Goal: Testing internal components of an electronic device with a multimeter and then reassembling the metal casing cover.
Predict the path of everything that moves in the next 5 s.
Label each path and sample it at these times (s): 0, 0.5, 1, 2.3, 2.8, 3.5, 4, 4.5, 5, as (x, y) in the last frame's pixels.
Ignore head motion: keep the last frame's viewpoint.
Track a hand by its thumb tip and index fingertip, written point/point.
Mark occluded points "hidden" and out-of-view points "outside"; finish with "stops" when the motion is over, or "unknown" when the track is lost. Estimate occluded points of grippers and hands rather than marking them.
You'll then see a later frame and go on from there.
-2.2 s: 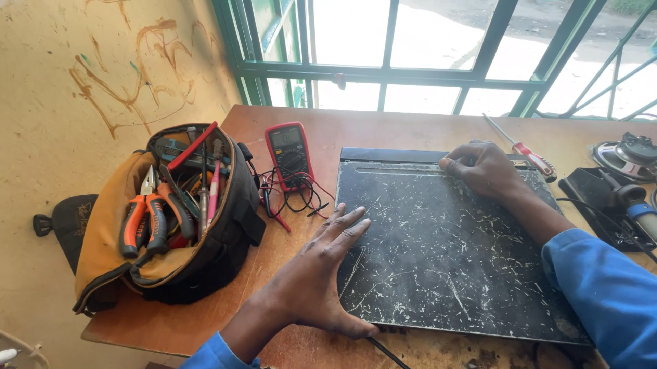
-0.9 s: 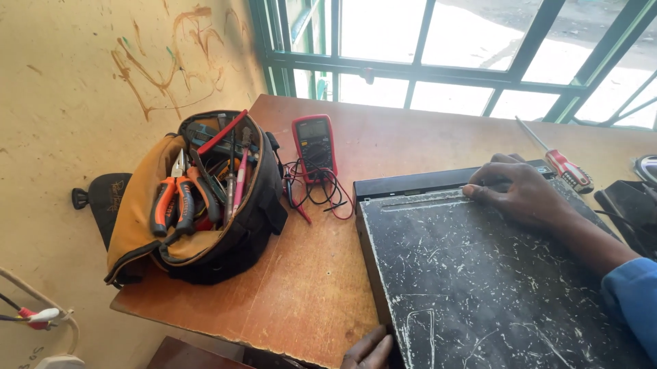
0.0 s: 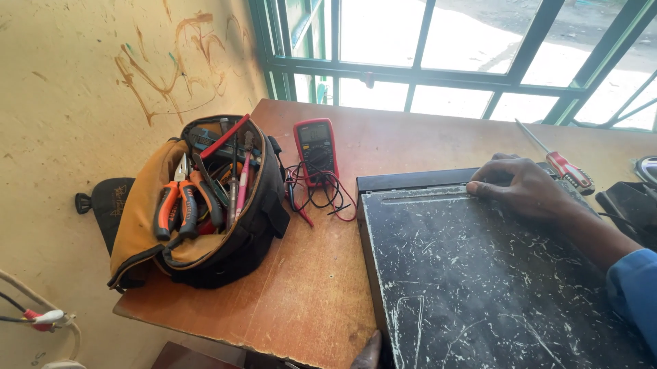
scratched black DVD player with metal cover: (498, 279) (494, 279) (493, 284) (494, 276) (490, 276) (493, 274) (510, 273) (523, 282) (500, 270)
right hand: (470, 186)/(471, 189) (467, 184)/(471, 188) (468, 184)/(472, 190) (476, 188)/(474, 180) (477, 189)/(471, 181) (631, 328)/outside outside outside/(643, 209) (579, 168)/(580, 173)

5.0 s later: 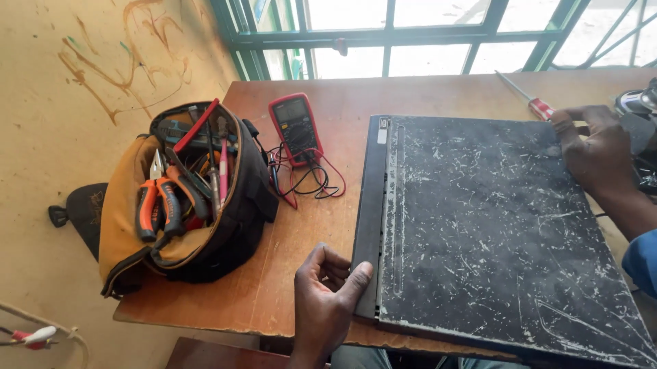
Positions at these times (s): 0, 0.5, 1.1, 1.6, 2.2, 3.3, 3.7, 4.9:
scratched black DVD player with metal cover: (488, 225) (482, 225) (488, 231) (487, 225) (478, 215) stops
left hand: (370, 264)/(348, 276) (364, 253)/(356, 217) (381, 268)/(362, 215) (386, 204)/(363, 177) (393, 126)/(384, 118) (386, 122)/(381, 121) stops
right hand: (561, 112)/(562, 117) (611, 242)/(601, 208) (606, 247)/(582, 208) (567, 198)/(580, 165) (527, 128)/(533, 122) (533, 133)/(536, 126) (534, 126)/(540, 120) (528, 134)/(533, 120)

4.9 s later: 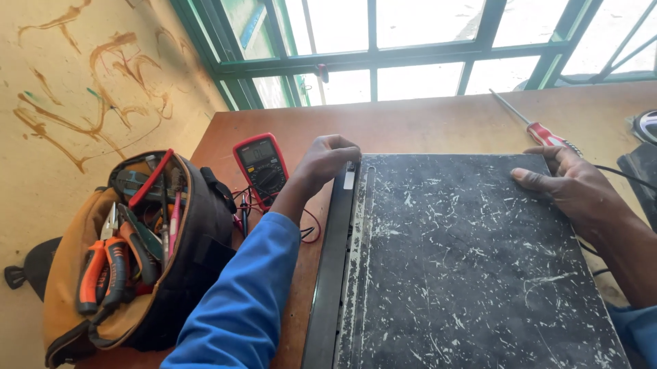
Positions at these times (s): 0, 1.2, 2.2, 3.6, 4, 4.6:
scratched black DVD player with metal cover: (460, 261) (443, 253) (459, 246) (445, 251) (443, 257) (470, 256)
left hand: (359, 158)/(355, 159) (350, 154)/(355, 159) (353, 155)/(364, 161) (363, 166)/(364, 157) (369, 165)/(368, 155) (365, 169)/(333, 151)
right hand: (513, 174)/(521, 156) (370, 171)/(361, 165) (439, 168)/(443, 139) unknown

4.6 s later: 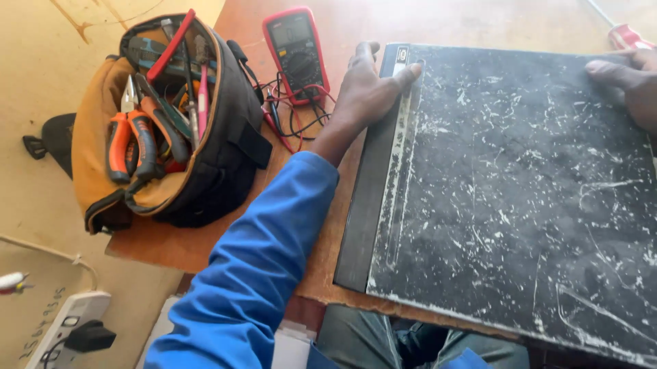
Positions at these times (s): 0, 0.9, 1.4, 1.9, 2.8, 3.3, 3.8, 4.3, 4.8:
scratched black DVD player with metal cover: (508, 179) (485, 194) (523, 200) (523, 149) (546, 149) (597, 159) (600, 154) (600, 154) (606, 156)
left hand: (418, 66)/(376, 46) (414, 315)/(365, 205) (396, 296)/(346, 202) (372, 217)/(338, 143) (383, 221)/(346, 146) (574, 329)/(592, 253) (595, 298)/(627, 249) (595, 297)/(625, 250) (610, 297)/(625, 250)
right hand: (593, 59)/(599, 51) (588, 101)/(615, 90) (618, 363)/(646, 281) (563, 304)/(597, 235) (581, 297)/(596, 234) (623, 297)/(610, 264) (620, 283)/(607, 269) (609, 276)/(610, 285) (615, 286)/(601, 280)

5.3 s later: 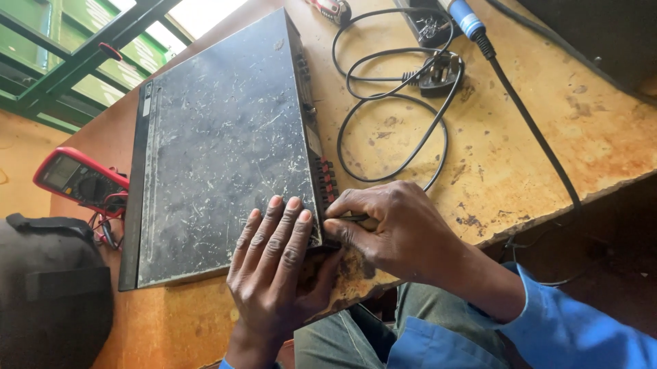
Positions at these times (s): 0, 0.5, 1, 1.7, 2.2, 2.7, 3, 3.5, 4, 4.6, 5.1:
scratched black DVD player with metal cover: (221, 154) (217, 157) (228, 155) (235, 153) (233, 154) (230, 156) (228, 154) (223, 159) (227, 165) (242, 159) (249, 155)
right hand: (324, 226)/(323, 219) (321, 213)/(334, 242) (322, 220)/(334, 241) (334, 225)/(349, 249) (320, 214)/(375, 227) (328, 219)/(370, 223) (336, 222)/(348, 227) (321, 229)/(341, 231) (341, 241)/(330, 219) (350, 251)/(364, 214) (340, 257)/(375, 226)

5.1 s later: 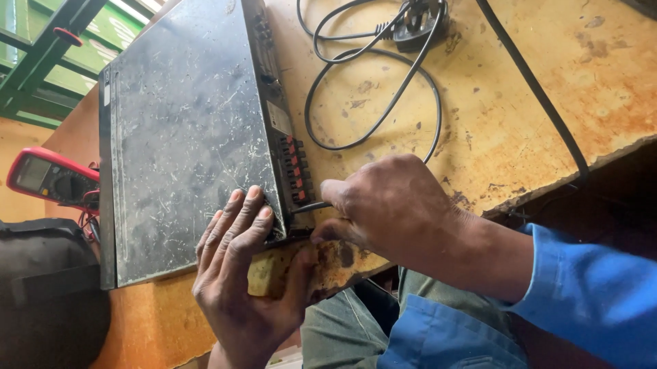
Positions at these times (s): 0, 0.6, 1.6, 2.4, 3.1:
scratched black DVD player with metal cover: (190, 144) (193, 131) (171, 146) (145, 186) (158, 202)
black power cord with plug: (375, 64) (377, 62) (374, 56) (381, 50) (381, 50)
left hand: (306, 247)/(270, 216) (294, 217)/(270, 211) (306, 222)/(280, 195) (273, 270)/(226, 224) (164, 295)/(96, 263)
right hand: (316, 244)/(352, 209) (314, 213)/(358, 229) (302, 193)/(340, 205) (276, 238)/(261, 147) (308, 268)/(254, 172)

